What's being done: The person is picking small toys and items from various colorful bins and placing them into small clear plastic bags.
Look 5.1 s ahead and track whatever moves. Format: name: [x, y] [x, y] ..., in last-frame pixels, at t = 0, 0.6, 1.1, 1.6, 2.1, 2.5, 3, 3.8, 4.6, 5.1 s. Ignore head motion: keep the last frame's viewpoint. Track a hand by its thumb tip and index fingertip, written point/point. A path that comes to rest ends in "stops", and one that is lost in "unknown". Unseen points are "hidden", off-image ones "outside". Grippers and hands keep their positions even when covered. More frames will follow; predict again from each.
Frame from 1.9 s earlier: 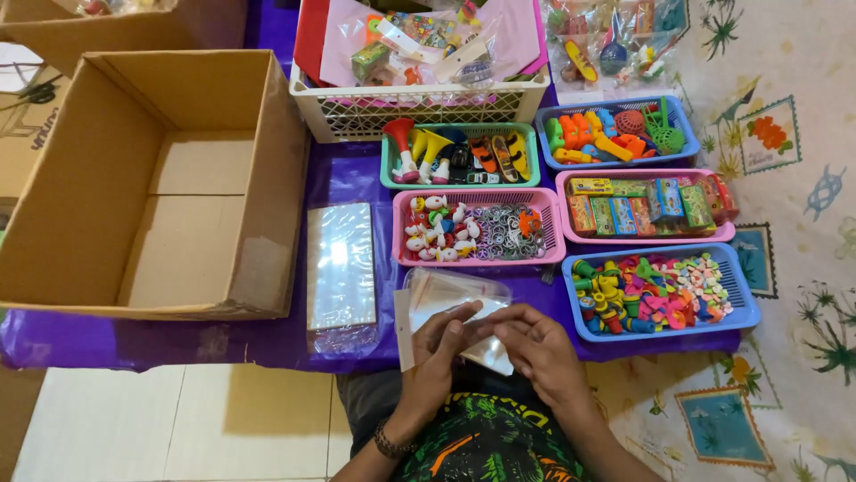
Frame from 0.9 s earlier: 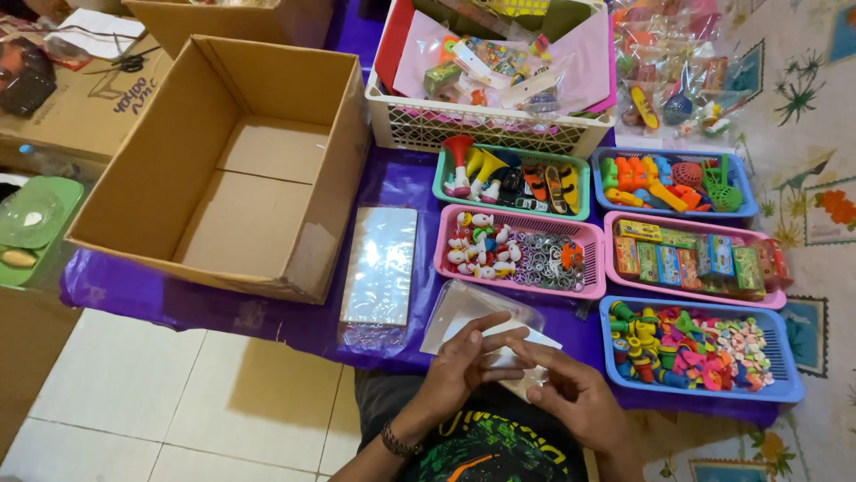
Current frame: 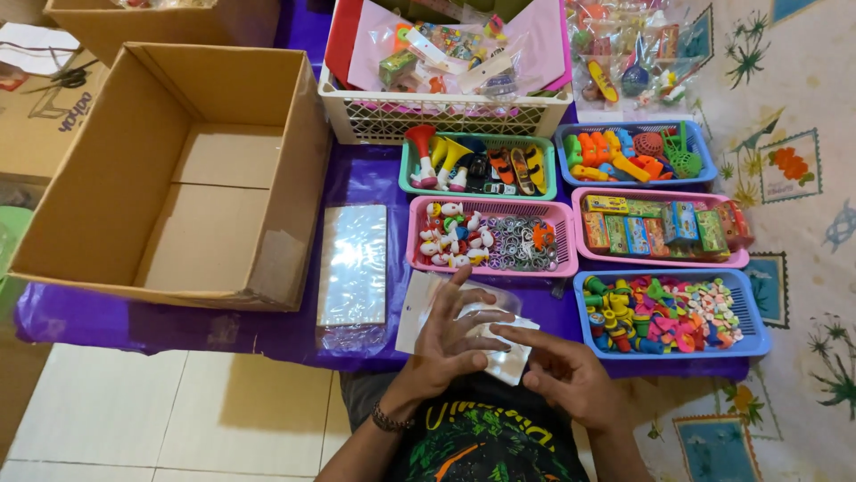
clear plastic bag with white header: [452, 321] [449, 328] [444, 329] [446, 331] [445, 328] [446, 330] [448, 333] [440, 333] stops
left hand: [487, 355]/[468, 266] [468, 347]/[459, 290] [464, 353]/[454, 291] [466, 353]/[457, 296] [467, 342]/[456, 294] [473, 365]/[454, 294] [477, 364]/[458, 298] [468, 363]/[449, 301] [464, 361]/[442, 300] [468, 351]/[443, 296]
right hand: [522, 374]/[499, 332] [513, 379]/[508, 324] [515, 375]/[504, 334] [508, 385]/[492, 347] [518, 383]/[500, 342] [518, 389]/[505, 349] [518, 386]/[500, 345] [515, 392]/[497, 340] [506, 391]/[487, 332] [602, 282]/[596, 270]

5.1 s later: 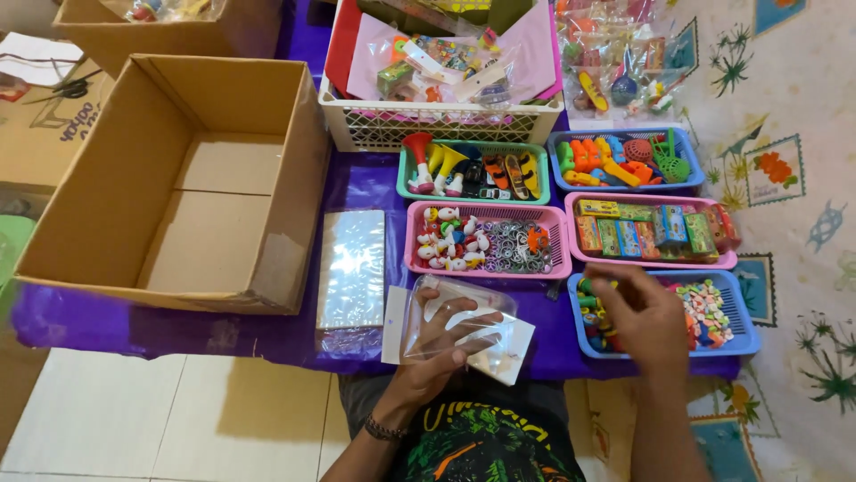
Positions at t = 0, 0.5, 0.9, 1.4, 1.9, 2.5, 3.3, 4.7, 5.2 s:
clear plastic bag with white header: [439, 328] [438, 326] [431, 325] [427, 322] [420, 321] [432, 329] [440, 329] stops
small orange printed box: [588, 234] [588, 232] [599, 224] [560, 281] [543, 324] [511, 333] [474, 329] [443, 335] [444, 335]
left hand: [466, 350]/[441, 297] [464, 348]/[440, 293] [460, 348]/[438, 293] [456, 345]/[430, 290] [450, 340]/[415, 280] [465, 357]/[432, 280] [474, 348]/[451, 275] [467, 349]/[454, 288] [466, 352]/[455, 288]
right hand: [596, 283]/[589, 272] [580, 240]/[605, 234] [597, 233]/[606, 224] [565, 294]/[572, 268] [566, 341]/[568, 307] [526, 352]/[534, 311] [528, 335]/[511, 330] [496, 352]/[485, 322] [497, 354]/[487, 328]

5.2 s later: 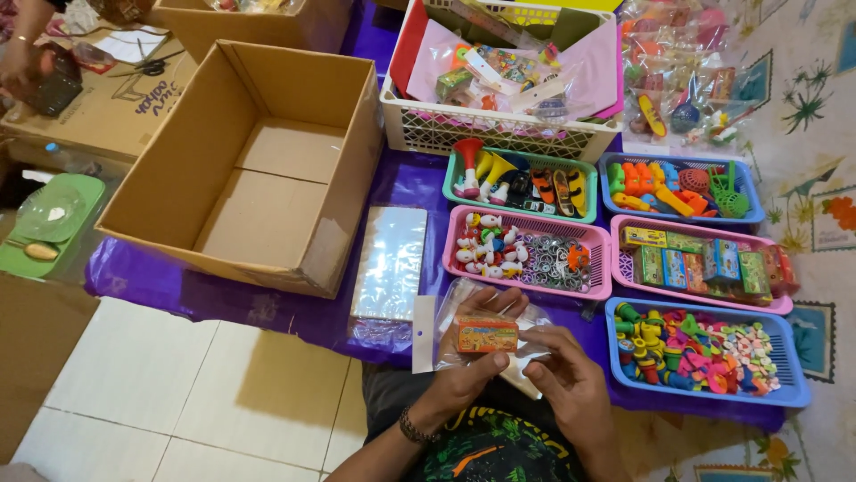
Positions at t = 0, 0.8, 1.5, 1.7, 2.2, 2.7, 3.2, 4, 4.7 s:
clear plastic bag with white header: [473, 335] [470, 333] [469, 334] [470, 335] [503, 326] [522, 342] [523, 350] [511, 350] [525, 353]
small orange printed box: [487, 335] [484, 334] [483, 335] [484, 336] [517, 329] [528, 343] [524, 350] [500, 345] [524, 349]
left hand: [502, 356]/[496, 293] [501, 355]/[493, 293] [501, 354]/[491, 292] [500, 355]/[492, 293] [456, 357]/[484, 288] [535, 382]/[530, 321] [508, 323]/[508, 320] [477, 313]/[476, 310] [512, 333]/[504, 298]
right hand: [529, 364]/[520, 337] [528, 365]/[519, 338] [536, 365]/[520, 337] [537, 363]/[520, 338] [615, 325]/[577, 321] [550, 326]/[553, 327] [563, 328]/[559, 317] [563, 327]/[559, 325] [551, 332]/[552, 339]

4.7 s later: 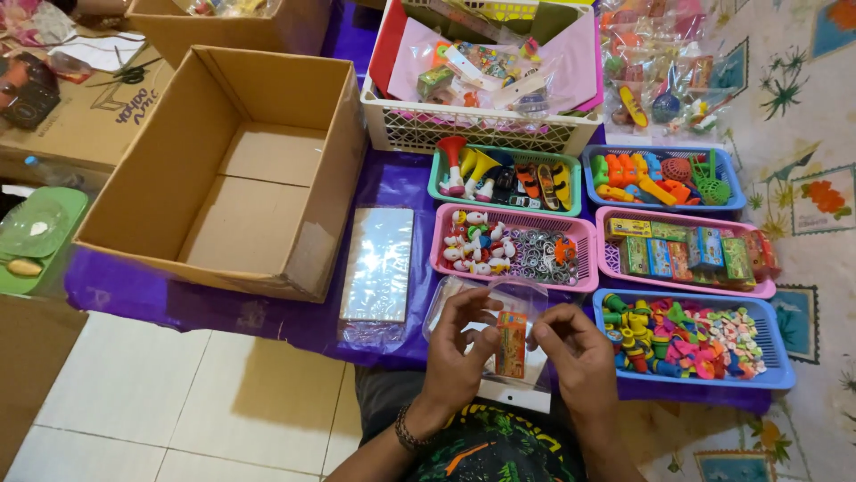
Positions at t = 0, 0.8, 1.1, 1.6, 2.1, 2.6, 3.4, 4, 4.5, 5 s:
small orange printed box: [511, 344] [512, 339] [514, 339] [502, 344] [510, 357] [508, 362] [506, 370] [509, 373] [504, 370] hidden
left hand: [497, 328]/[490, 294] [484, 322]/[482, 321] [507, 345]/[495, 291] [500, 325]/[500, 321] [516, 338]/[512, 336] [516, 336]/[512, 335] [517, 338]/[515, 337] [520, 347]/[513, 349] [513, 338]/[514, 330] [502, 330]/[509, 320]
right hand: [537, 326]/[538, 333] [546, 315]/[539, 314] [546, 316]/[544, 316] [536, 324]/[530, 323] [525, 332]/[526, 333] [527, 328]/[524, 330] [523, 329]/[531, 318] [523, 334]/[531, 319] [516, 333]/[519, 325] [512, 331]/[512, 318]

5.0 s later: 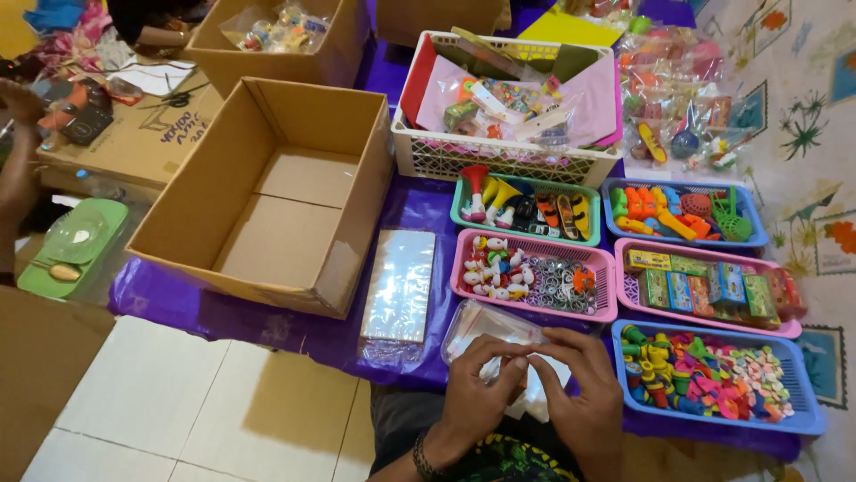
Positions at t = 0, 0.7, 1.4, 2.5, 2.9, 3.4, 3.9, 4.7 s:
clear plastic bag with white header: [524, 383] [525, 383] [526, 376] [512, 332] [513, 336] [490, 331] [466, 327] [470, 329]
left hand: [523, 357]/[529, 348] [526, 363]/[533, 350] [524, 357]/[533, 346] [509, 303]/[515, 292] [511, 308]/[513, 297] [499, 306]/[497, 301] [459, 288]/[463, 281] [463, 287]/[465, 286]
right hand: [532, 359]/[533, 346] [535, 359]/[534, 353] [537, 352]/[538, 349] [517, 294]/[522, 289] [520, 294]/[524, 296] [547, 277]/[544, 279] [524, 339]/[522, 333] [484, 366]/[494, 360]

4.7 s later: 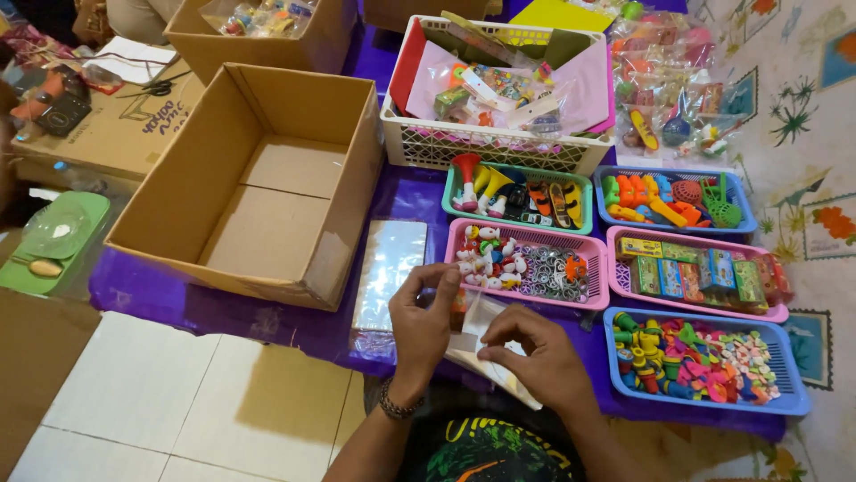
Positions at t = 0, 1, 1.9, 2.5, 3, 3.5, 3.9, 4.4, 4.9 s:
clear plastic bag with white header: [463, 316] [500, 338] [502, 343] [512, 347] [519, 352] [511, 346] [506, 339] [504, 334] [509, 342]
small orange printed box: [457, 313] [498, 332] [501, 342] [511, 343] [519, 350] [511, 344] [506, 338] [501, 332] [509, 342]
left hand: [456, 273]/[457, 272] [477, 306]/[479, 304] [477, 305]/[478, 306] [477, 303]/[479, 301] [485, 308]/[487, 304] [482, 301]/[482, 300] [484, 302]/[483, 298] [482, 300]/[480, 293] [481, 307]/[486, 300]
right hand: [477, 352]/[487, 346] [531, 303]/[533, 304] [536, 304]/[538, 307] [540, 302]/[537, 303] [546, 304]/[542, 294] [543, 300]/[537, 294] [545, 302]/[541, 294] [544, 300]/[542, 286] [550, 303]/[549, 306]

